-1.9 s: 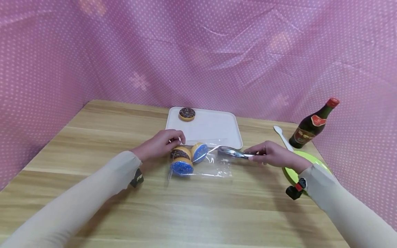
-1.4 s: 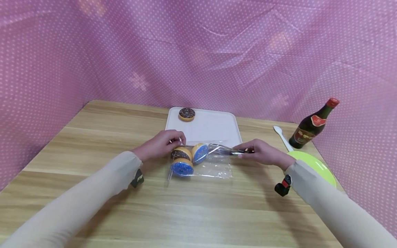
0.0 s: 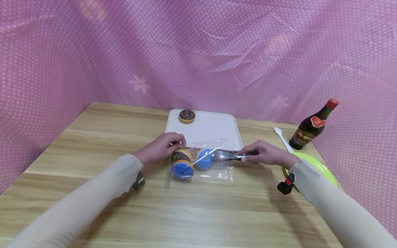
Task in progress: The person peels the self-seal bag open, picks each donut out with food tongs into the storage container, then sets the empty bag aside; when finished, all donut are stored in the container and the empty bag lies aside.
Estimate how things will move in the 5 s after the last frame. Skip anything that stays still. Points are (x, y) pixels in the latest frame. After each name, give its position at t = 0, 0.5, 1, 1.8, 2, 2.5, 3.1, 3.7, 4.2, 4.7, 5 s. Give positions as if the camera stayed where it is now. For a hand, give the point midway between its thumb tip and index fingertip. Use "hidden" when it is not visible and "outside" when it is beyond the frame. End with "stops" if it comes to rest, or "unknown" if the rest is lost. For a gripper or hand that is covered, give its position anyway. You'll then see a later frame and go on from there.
metal food tongs: (236, 157) (260, 158) (271, 142) (240, 131) (237, 130) (237, 130) (239, 128) (249, 136) (261, 158) (263, 162) (257, 164)
light blue frosted donut: (205, 158) (227, 156) (241, 131) (214, 119) stops
right hand: (237, 158) (259, 159) (270, 143) (235, 131) (233, 131) (232, 132) (234, 128) (248, 137) (259, 159) (262, 164) (256, 166)

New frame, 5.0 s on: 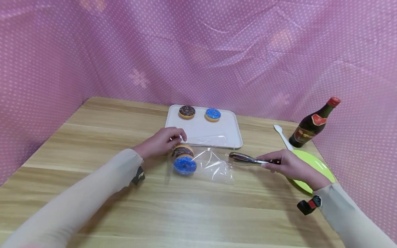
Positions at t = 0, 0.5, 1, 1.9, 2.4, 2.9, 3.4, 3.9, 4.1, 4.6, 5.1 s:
metal food tongs: (257, 161) (242, 164) (224, 166) (224, 166) (240, 168) (266, 169) (277, 150) (239, 135) (228, 135) (215, 136) (218, 136)
dark blue frosted donut: (185, 165) (185, 165) (185, 165) (188, 164) (203, 163) (228, 159) (242, 132) (208, 124) (196, 123) (182, 126) (186, 125)
right hand: (256, 163) (242, 166) (225, 168) (225, 168) (240, 170) (264, 170) (272, 151) (238, 137) (226, 136) (212, 136) (215, 137)

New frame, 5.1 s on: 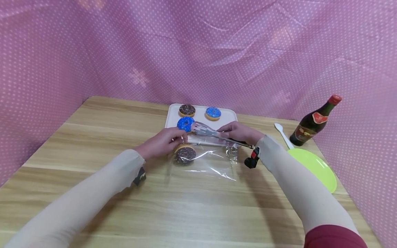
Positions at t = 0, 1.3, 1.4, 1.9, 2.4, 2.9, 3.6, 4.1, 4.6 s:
metal food tongs: (218, 135) (254, 134) (259, 136) (270, 159) (258, 161) (236, 159) (218, 152) (215, 153) (227, 155)
chocolate sprinkled donut: (185, 155) (185, 155) (185, 155) (185, 155) (185, 155) (185, 155) (185, 155) (184, 156) (193, 156)
right hand: (215, 136) (251, 133) (255, 136) (265, 160) (254, 162) (235, 161) (221, 156) (219, 157) (228, 158)

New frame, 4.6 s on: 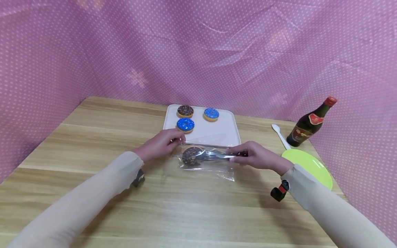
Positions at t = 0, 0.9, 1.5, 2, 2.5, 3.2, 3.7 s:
metal food tongs: (225, 156) (270, 152) (246, 142) (241, 143) (242, 143) (260, 138) (261, 143)
chocolate sprinkled donut: (192, 156) (237, 141) (218, 127) (213, 131) stops
left hand: (179, 143) (176, 143) (177, 144) (179, 145) (181, 146) (189, 146) (197, 164)
right hand: (226, 158) (267, 154) (244, 142) (236, 144) (238, 143) (255, 139) (256, 144)

